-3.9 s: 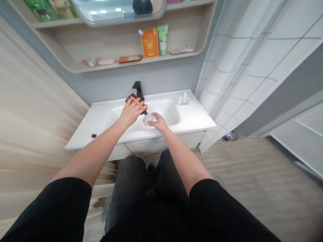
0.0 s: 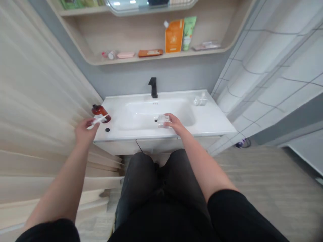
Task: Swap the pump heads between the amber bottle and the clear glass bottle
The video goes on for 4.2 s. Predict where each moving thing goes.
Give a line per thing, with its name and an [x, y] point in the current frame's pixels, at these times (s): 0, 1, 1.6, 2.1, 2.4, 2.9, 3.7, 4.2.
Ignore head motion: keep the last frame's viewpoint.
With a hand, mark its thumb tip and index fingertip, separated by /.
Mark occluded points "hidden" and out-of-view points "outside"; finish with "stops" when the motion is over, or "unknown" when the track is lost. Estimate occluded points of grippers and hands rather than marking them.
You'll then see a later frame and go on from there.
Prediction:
white pump head with tube: [97, 120] [161, 115] [162, 117] [162, 121] hidden hidden [160, 120] hidden
left hand: [100, 123]/[96, 121] [164, 115]/[156, 115] [163, 120]/[161, 118] [161, 124]/[164, 120] [166, 120]/[161, 119] [164, 121]/[163, 120] [147, 118]/[146, 118] [144, 127]/[144, 128]

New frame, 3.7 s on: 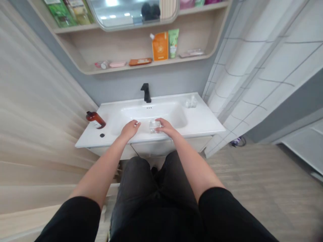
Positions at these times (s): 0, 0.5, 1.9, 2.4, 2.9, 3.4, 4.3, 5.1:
amber bottle: [96, 120] [96, 120] [97, 120] [137, 118] [159, 121] [157, 121] [155, 124] [155, 123]
clear glass bottle: [154, 127] hidden [199, 113] stops
white pump head with tube: [152, 124] hidden [202, 109] stops
small black cap: [102, 135] [102, 135] [102, 135] [102, 135] [102, 135] [102, 134] [146, 122] [150, 123]
left hand: [140, 123]/[140, 123] [138, 131]/[138, 133] [101, 116]/[80, 109] [140, 121]/[129, 106] [139, 126]/[138, 118] [106, 135]/[103, 134] [149, 120]/[148, 123] [148, 122]/[149, 120]

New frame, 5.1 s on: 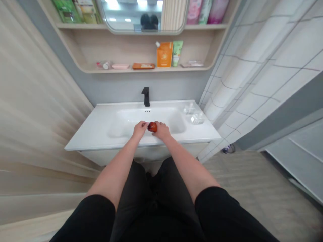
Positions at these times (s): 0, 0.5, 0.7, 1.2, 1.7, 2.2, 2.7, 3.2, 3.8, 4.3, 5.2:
amber bottle: [153, 127] [153, 127] [154, 127] [153, 127] [180, 122] [209, 124] stops
clear glass bottle: [197, 119] [197, 119] [197, 119] [197, 119] [197, 119] [197, 119] [197, 119] [195, 115] [152, 128] [150, 125] [150, 130]
white pump head with tube: [200, 116] [200, 116] [200, 116] [200, 116] [200, 116] [200, 116] hidden hidden [149, 123] [149, 122] [148, 126]
small black cap: [148, 126] [147, 126] [149, 127] [148, 126] [181, 120] [214, 117] stops
left hand: [147, 125]/[148, 124] [147, 128]/[148, 123] [148, 125]/[147, 124] [149, 125]/[148, 126] [148, 124]/[147, 125] [148, 127]/[148, 125] [148, 127]/[148, 124] [149, 127]/[148, 123] [154, 132]/[152, 122] [152, 130]/[146, 120] [150, 127]/[151, 124]
right hand: [153, 134]/[155, 124] [154, 134]/[155, 124] [154, 134]/[155, 124] [154, 134]/[155, 124] [172, 124]/[181, 118] [202, 125]/[214, 120] [195, 110]/[202, 109] [186, 100]/[193, 104] [153, 124]/[152, 122] [149, 130]/[150, 122] [147, 134]/[149, 126]

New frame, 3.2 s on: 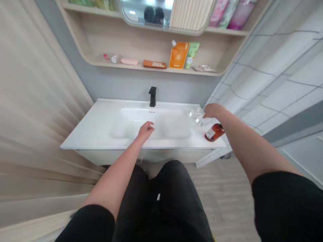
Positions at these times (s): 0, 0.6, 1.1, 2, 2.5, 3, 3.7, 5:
clear glass bottle: [203, 121] [158, 132] [156, 128] [155, 132] stops
left hand: [154, 129]/[154, 125] [159, 136]/[157, 125] [157, 133]/[151, 121] [156, 130]/[157, 126] [157, 131]/[153, 127] [158, 133]/[153, 126] [159, 132]/[153, 126] [156, 126]/[154, 124]
right hand: [195, 105]/[202, 110] [160, 127]/[158, 125] [155, 133]/[156, 124] [152, 137]/[154, 128] stops

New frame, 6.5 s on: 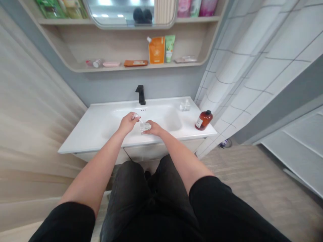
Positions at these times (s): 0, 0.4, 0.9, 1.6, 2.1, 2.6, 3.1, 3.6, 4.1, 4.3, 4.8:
clear glass bottle: [145, 127] [145, 127] [145, 127] [145, 127] [145, 127] [130, 128] [82, 138] [77, 136] stops
white pump head with tube: [136, 117] [112, 119] [92, 127] [90, 126] stops
left hand: [141, 118]/[138, 118] [116, 117]/[114, 119] [93, 126]/[88, 128] [99, 123]/[93, 120] [147, 134]/[144, 121] [134, 134]/[127, 124] [92, 139]/[74, 136] [88, 138]/[69, 135] [94, 135]/[89, 130] [129, 129]/[129, 128] [137, 130]/[135, 133]
right hand: [143, 133]/[145, 125] [143, 133]/[146, 124] [143, 133]/[145, 124] [143, 133]/[145, 124] [145, 133]/[145, 125] [146, 121]/[145, 125] [145, 125]/[150, 130] [151, 131]/[153, 130] [150, 129]/[153, 128] [151, 129]/[153, 128] [153, 129]/[154, 126]

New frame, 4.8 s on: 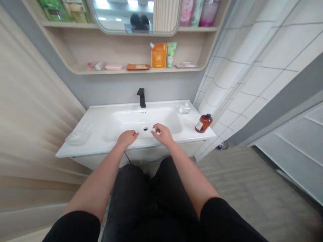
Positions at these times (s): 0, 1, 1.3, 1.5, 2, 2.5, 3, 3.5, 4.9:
amber bottle: [203, 123] [152, 125] [146, 128] [144, 129] [143, 130] [143, 129] [143, 129] [143, 129] [147, 127]
small black cap: [209, 116] [146, 124] [139, 129] [136, 129] [136, 131] [137, 130] [136, 130] [135, 130] [93, 143]
left hand: [138, 133]/[136, 135] [138, 133]/[137, 129] [138, 133]/[138, 127] [138, 133]/[138, 129] [137, 128]/[134, 138] [137, 130]/[137, 133] [137, 131]/[137, 133] [136, 132]/[136, 128] [97, 144]/[91, 140]
right hand: [155, 131]/[156, 129] [154, 132]/[152, 122] [149, 132]/[146, 125] [146, 133]/[143, 124] [146, 133]/[141, 124] [146, 133]/[142, 124] [146, 134]/[142, 124] [146, 134]/[142, 124] [147, 133]/[148, 126]

